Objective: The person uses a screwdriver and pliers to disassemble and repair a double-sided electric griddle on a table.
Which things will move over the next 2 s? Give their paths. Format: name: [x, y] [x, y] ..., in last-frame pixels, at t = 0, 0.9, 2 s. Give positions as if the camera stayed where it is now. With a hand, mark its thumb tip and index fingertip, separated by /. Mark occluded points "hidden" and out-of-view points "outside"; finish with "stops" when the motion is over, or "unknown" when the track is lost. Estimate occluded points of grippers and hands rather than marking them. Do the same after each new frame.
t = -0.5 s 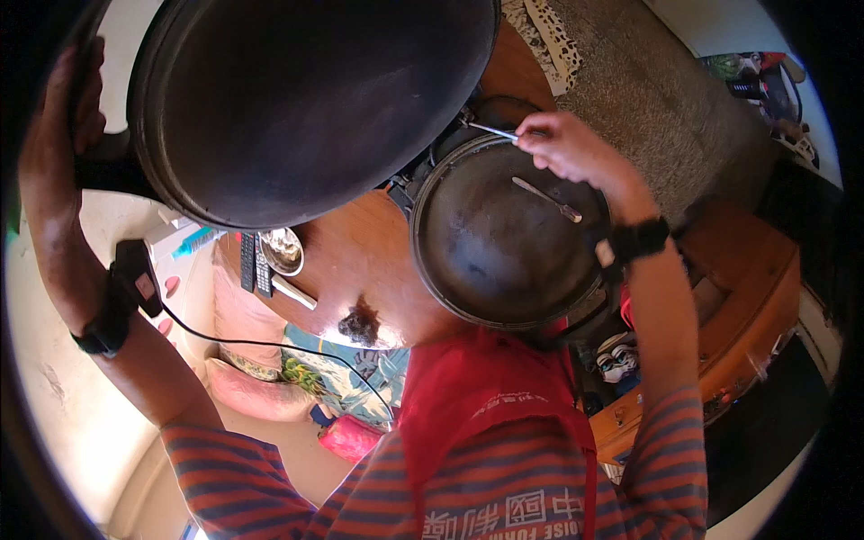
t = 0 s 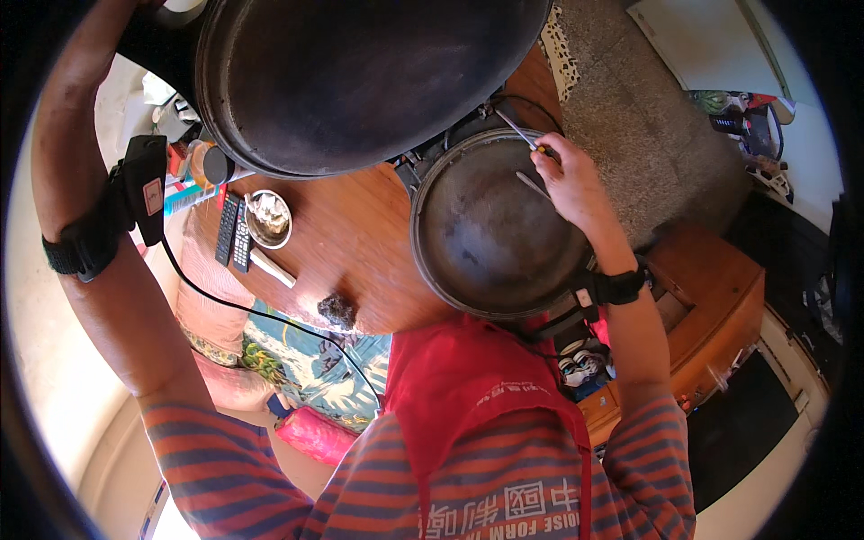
yellow-handled screwdriver: [532, 142] [534, 187] [505, 239]
black griddle lid: [365, 56] [385, 72] [376, 51]
right hand: [533, 157]/[538, 148] [527, 212]/[530, 204] [560, 218]/[565, 210]

